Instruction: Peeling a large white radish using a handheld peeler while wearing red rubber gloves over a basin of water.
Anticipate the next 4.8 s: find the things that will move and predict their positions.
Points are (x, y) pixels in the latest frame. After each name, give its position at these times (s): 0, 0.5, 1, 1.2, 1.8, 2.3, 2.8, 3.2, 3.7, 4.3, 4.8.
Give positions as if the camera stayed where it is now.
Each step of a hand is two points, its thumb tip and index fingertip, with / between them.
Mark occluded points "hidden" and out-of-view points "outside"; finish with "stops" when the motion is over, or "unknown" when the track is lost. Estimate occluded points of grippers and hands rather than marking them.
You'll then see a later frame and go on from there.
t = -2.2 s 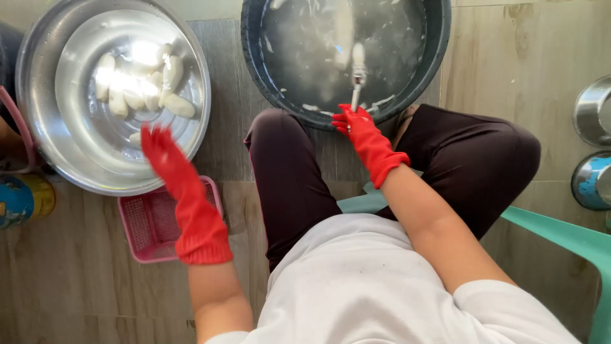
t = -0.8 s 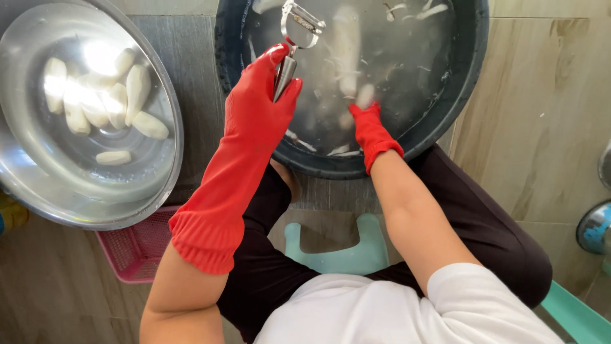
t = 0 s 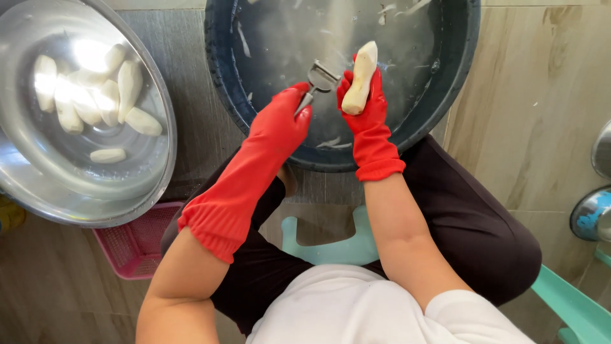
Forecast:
metal Y-shaped peeler: (314, 89) (347, 80) (339, 109) (341, 113) (376, 73) (345, 64) (357, 38) (360, 65) (347, 38) (337, 56) (347, 84)
white radish: (361, 78) (362, 75) (358, 75) (386, 50) (400, 42) (406, 17) (393, 26) (392, 21) (373, 41) (379, 41) (395, 55)
left hand: (305, 109)/(304, 86) (337, 107)/(340, 79) (327, 125)/(332, 108) (326, 132)/(337, 121) (363, 105)/(371, 73) (338, 99)/(338, 77) (341, 74)/(339, 28) (345, 100)/(347, 56) (342, 77)/(331, 33) (331, 90)/(323, 46) (335, 118)/(339, 70)
right hand: (377, 70)/(362, 62) (380, 73)/(363, 58) (374, 72)/(364, 59) (410, 45)/(381, 41) (429, 28)/(404, 36) (433, 3)/outside (416, 13)/(385, 13) (409, 10)/(400, 28) (395, 23)/(361, 27) (399, 33)/(366, 38) (404, 70)/(391, 55)

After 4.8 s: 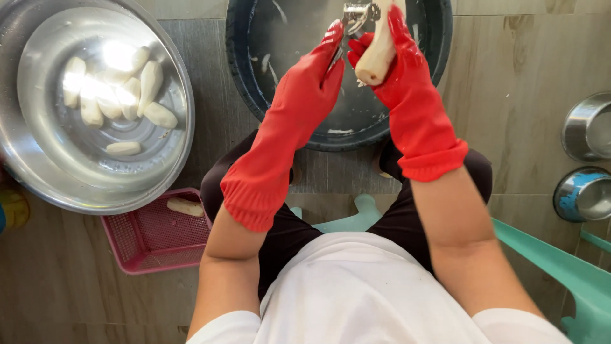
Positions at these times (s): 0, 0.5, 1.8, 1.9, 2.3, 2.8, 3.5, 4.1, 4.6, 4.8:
metal Y-shaped peeler: (347, 35) (340, 103) (347, 71) (348, 75) (343, 90) (347, 91) (343, 92) (335, 84) (330, 102) (338, 85)
white radish: (382, 41) (375, 51) (363, 48) (364, 48) (370, 48) (368, 53) (360, 60) (368, 55) (385, 55) (378, 49)
left hand: (338, 64)/(340, 26) (332, 125)/(333, 93) (339, 98)/(338, 65) (337, 100)/(340, 67) (332, 114)/(330, 83) (335, 117)/(336, 85) (330, 118)/(331, 87) (328, 112)/(326, 79) (325, 122)/(325, 96) (330, 109)/(329, 80)
right hand: (390, 45)/(378, 40) (399, 39)/(364, 46) (389, 37)/(358, 31) (390, 36)/(363, 29) (397, 39)/(370, 29) (389, 43)/(368, 40) (384, 47)/(356, 44) (391, 35)/(377, 46) (375, 57)/(382, 43) (400, 34)/(384, 32)

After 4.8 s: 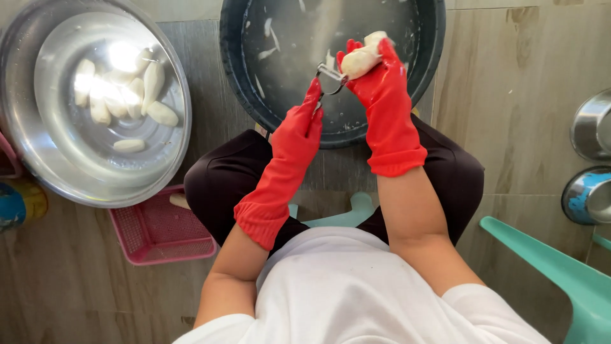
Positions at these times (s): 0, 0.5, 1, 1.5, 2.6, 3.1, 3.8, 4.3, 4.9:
metal Y-shaped peeler: (324, 92) (347, 79) (330, 85) (339, 95) (327, 87) (344, 51) (337, 71) (333, 98) (333, 109)
white radish: (365, 56) (367, 57) (368, 59) (372, 60) (359, 45) (359, 50) (365, 55) (372, 55) (385, 48)
left hand: (317, 115)/(314, 87) (336, 106)/(334, 73) (325, 110)/(322, 80) (333, 119)/(330, 91) (324, 109)/(319, 81) (335, 77)/(334, 45) (328, 93)/(328, 66) (323, 118)/(325, 93) (328, 125)/(328, 99)
right hand: (384, 42)/(372, 39) (388, 35)/(367, 34) (387, 39)/(365, 40) (392, 42)/(367, 42) (371, 35)/(353, 23) (387, 50)/(376, 32) (378, 38)/(357, 27) (398, 38)/(364, 29) (404, 30)/(383, 22)

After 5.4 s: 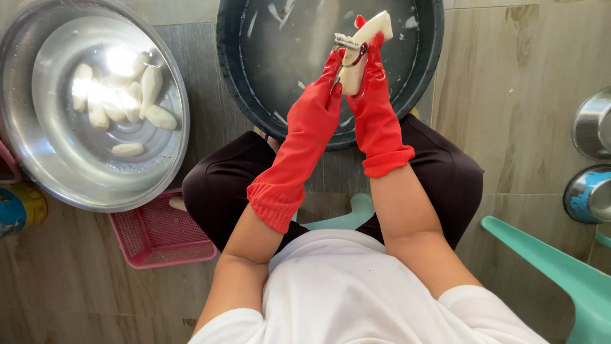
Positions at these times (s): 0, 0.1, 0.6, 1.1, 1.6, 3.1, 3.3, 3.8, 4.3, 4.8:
metal Y-shaped peeler: (342, 64) (341, 74) (337, 94) (337, 64) (331, 72) (326, 67) (344, 74) (322, 52) (311, 62) (316, 61)
white radish: (361, 51) (362, 54) (371, 51) (364, 48) (358, 57) (355, 55) (359, 53) (347, 52) (338, 65) (341, 67)
left hand: (336, 89)/(334, 58) (334, 97)/(333, 68) (330, 114)/(329, 87) (331, 87)/(331, 60) (325, 92)/(324, 64) (321, 86)/(320, 61) (337, 96)/(335, 66) (318, 74)/(313, 44) (295, 67)/(307, 56) (296, 66)/(309, 53)
right hand: (381, 40)/(358, 17) (368, 51)/(364, 25) (395, 38)/(375, 23) (378, 39)/(369, 15) (364, 49)/(364, 31) (376, 44)/(358, 42) (379, 44)/(357, 41) (333, 58)/(347, 29) (330, 81)/(337, 48) (333, 89)/(339, 58)

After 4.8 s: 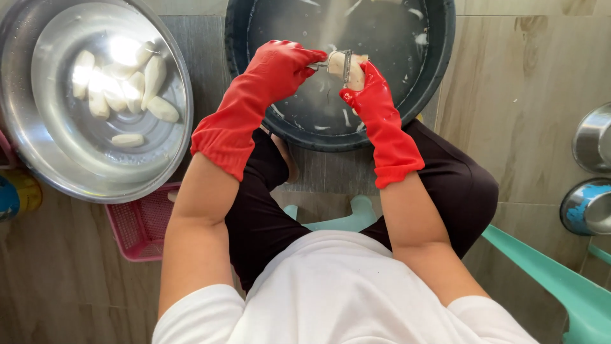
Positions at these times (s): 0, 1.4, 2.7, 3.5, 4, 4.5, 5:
metal Y-shaped peeler: (327, 64) (300, 53) (304, 50) (286, 59) (296, 71) (304, 81) (336, 40)
white radish: (352, 72) (336, 81) (344, 72) (362, 74) (379, 80) (352, 76) (358, 42)
left hand: (307, 68)/(320, 56) (309, 14)/(282, 39) (313, 10)/(287, 33) (279, 34)/(263, 54) (308, 97)/(296, 91) (306, 84)/(301, 85) (332, 60)/(328, 39)
right hand: (343, 93)/(350, 62) (332, 111)/(332, 74) (351, 100)/(348, 60) (351, 91)/(371, 70) (366, 89)/(379, 84) (356, 75)/(352, 81) (358, 62)/(360, 50)

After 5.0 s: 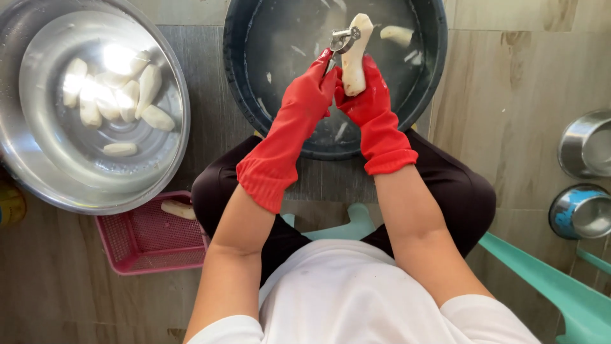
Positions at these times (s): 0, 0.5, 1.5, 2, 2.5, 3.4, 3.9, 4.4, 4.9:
metal Y-shaped peeler: (335, 53) (344, 103) (363, 46) (360, 49) (369, 49) (345, 19) (358, 26) (341, 19) (336, 5)
white radish: (355, 54) (391, 38) (409, 20) (397, 19) (400, 22) (392, 22) (378, 25) (383, 19) (363, 28)
left hand: (332, 72)/(327, 51) (337, 118)/(336, 88) (350, 77)/(358, 41) (347, 77)/(351, 42) (350, 81)/(358, 49) (333, 55)/(336, 16) (350, 60)/(344, 22) (336, 55)/(336, 24) (330, 43)/outside
right hand: (355, 74)/(357, 62) (408, 46)/(390, 35) (434, 1)/outside (417, 1)/outside outside outside/(375, 8) outside/(373, 2) outside/(371, 9) (372, 13)/(360, 2)

